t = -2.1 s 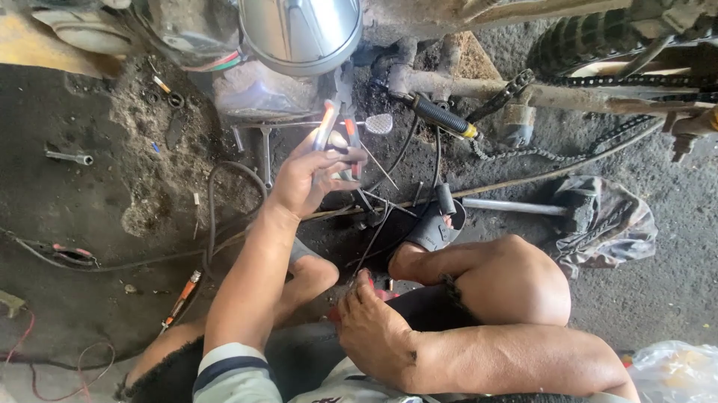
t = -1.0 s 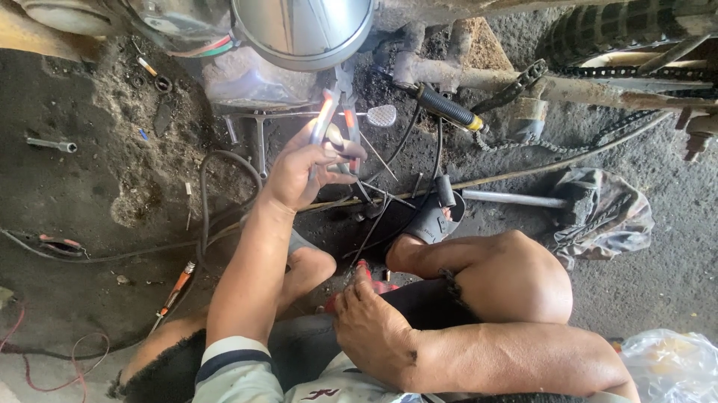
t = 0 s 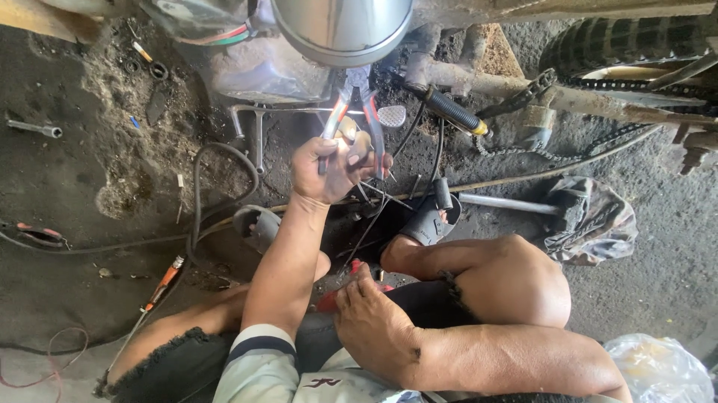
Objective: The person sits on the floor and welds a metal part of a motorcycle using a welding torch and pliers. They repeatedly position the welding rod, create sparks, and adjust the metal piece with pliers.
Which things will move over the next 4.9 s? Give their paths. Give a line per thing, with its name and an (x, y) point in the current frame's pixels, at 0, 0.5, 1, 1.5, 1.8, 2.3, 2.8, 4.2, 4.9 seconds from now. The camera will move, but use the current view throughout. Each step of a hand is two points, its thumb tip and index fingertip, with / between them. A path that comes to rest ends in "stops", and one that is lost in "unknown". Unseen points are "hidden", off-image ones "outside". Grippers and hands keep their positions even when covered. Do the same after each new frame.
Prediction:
red and grey handled pliers: (355, 106) (355, 97) (366, 100) (357, 82) (356, 88) (364, 102) (370, 104) (348, 178) (355, 175)
left hand: (335, 146)/(350, 144) (335, 145)/(353, 119) (351, 145)/(358, 141) (342, 132)/(370, 102) (351, 145)/(372, 120) (347, 154)/(357, 134) (370, 143)/(369, 136) (339, 221)/(343, 220) outside/(178, 382)
right hand: (344, 327)/(348, 304) (339, 329)/(341, 305) (338, 336)/(338, 311) (348, 337)/(345, 313) (352, 336)/(349, 305) (354, 330)/(355, 305) (354, 318)/(352, 290) (345, 328)/(346, 307) (433, 316)/(454, 296)

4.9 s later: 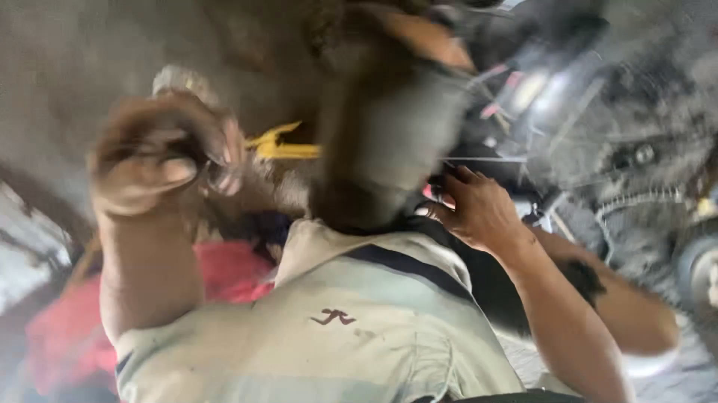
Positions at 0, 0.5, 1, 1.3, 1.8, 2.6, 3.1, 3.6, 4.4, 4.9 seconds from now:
yellow welding electrode holder with rod: (280, 147) (226, 258) (173, 384) (108, 260) (345, 125) (394, 102) stops
left hand: (194, 179)/(226, 160) (258, 257)/(248, 243) (214, 340)/(202, 337) (122, 279)/(122, 253) (355, 159)/(345, 144) (417, 139)/(398, 136) (412, 140)/(397, 140) stops
right hand: (420, 208)/(437, 193) (400, 194)/(401, 166) (386, 125)/(382, 109) (401, 84)/(405, 62) (422, 94)/(425, 69) (427, 109)/(420, 91) stops

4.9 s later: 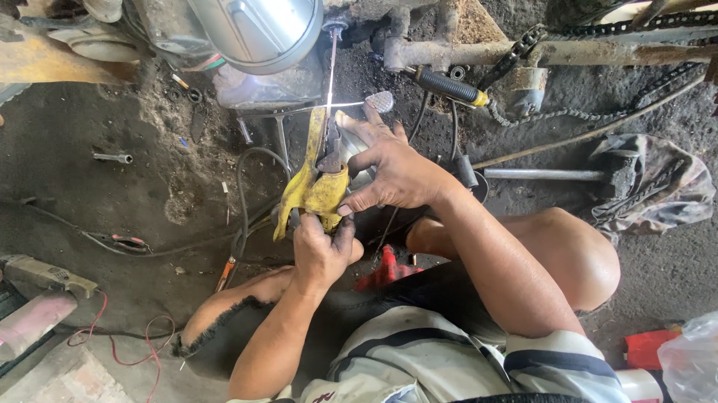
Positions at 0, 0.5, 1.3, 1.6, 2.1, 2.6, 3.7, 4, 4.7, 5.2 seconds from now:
left hand: (348, 216)/(327, 224) (348, 216)/(325, 223) (351, 214)/(326, 221) (349, 220)/(330, 226) (354, 214)/(330, 223) (359, 218)/(335, 223) (360, 215)/(336, 222) (356, 218)/(333, 223) (364, 214)/(339, 225) (360, 213)/(337, 220)
right hand: (342, 218)/(346, 187) (342, 221)/(347, 188) (340, 219)/(348, 188) (421, 225)/(424, 212) (350, 223)/(357, 186) (349, 222)/(354, 187) (351, 222)/(357, 188) (350, 221)/(355, 189) (349, 222)/(351, 186) (351, 220)/(358, 188)

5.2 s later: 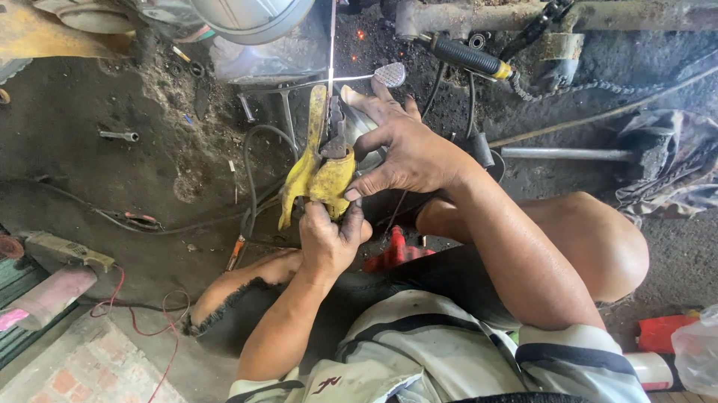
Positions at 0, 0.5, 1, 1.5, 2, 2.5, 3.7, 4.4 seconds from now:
left hand: (358, 196)/(334, 202) (360, 198)/(335, 201) (359, 197)/(332, 205) (358, 209)/(333, 196) stops

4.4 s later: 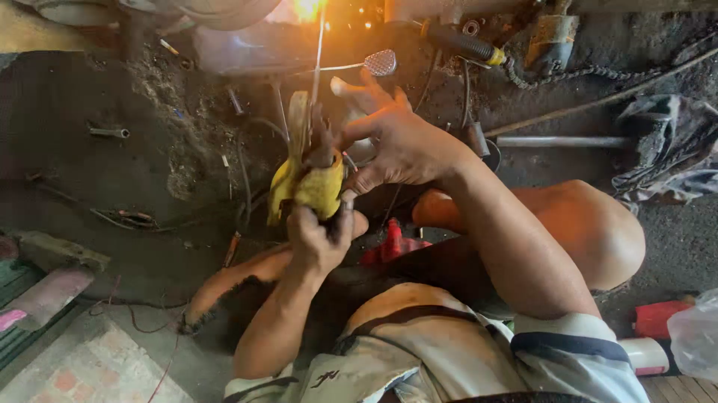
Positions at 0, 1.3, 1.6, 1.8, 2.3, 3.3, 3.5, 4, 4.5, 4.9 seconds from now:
silver combination wrench: (280, 110) (280, 110) (280, 110) (280, 110) (226, 80) outside outside outside outside outside
right hand: (354, 196)/(336, 160) (355, 245)/(471, 187) (366, 246)/(375, 238) (346, 311)/(352, 298) (353, 279)/(355, 262) (325, 291)/(324, 268) (320, 289)/(321, 267) (321, 290)/(333, 270) (319, 288)/(326, 265) (319, 290)/(327, 268)

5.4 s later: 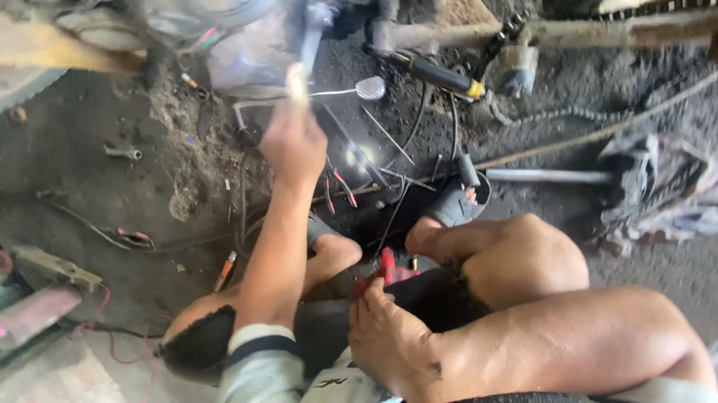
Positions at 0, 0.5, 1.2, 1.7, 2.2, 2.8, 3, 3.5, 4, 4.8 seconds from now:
red and grey handled pliers: (334, 179) (334, 179) (314, 189) (315, 103) (309, 90) (321, 94) (321, 97) (314, 86) (295, 76) (301, 82)
silver combination wrench: (307, 54) (303, 144) (281, 151) stops
left hand: (307, 117)/(299, 75) (299, 169)/(292, 160) (328, 203)/(322, 190) (319, 146)/(317, 95) (315, 137)/(325, 100) (307, 144)/(336, 103) (310, 145)/(341, 99) (300, 137)/(326, 80) (276, 135)/(319, 86) (284, 138)/(318, 93)
right hand: (360, 340)/(364, 318) (371, 356)/(373, 340) (348, 361)/(353, 339) (349, 359)/(362, 337) (346, 361)/(362, 337) (351, 363)/(362, 340) (347, 366)/(359, 340) (342, 351)/(356, 332) (355, 327)/(357, 313) (348, 309)/(357, 307)

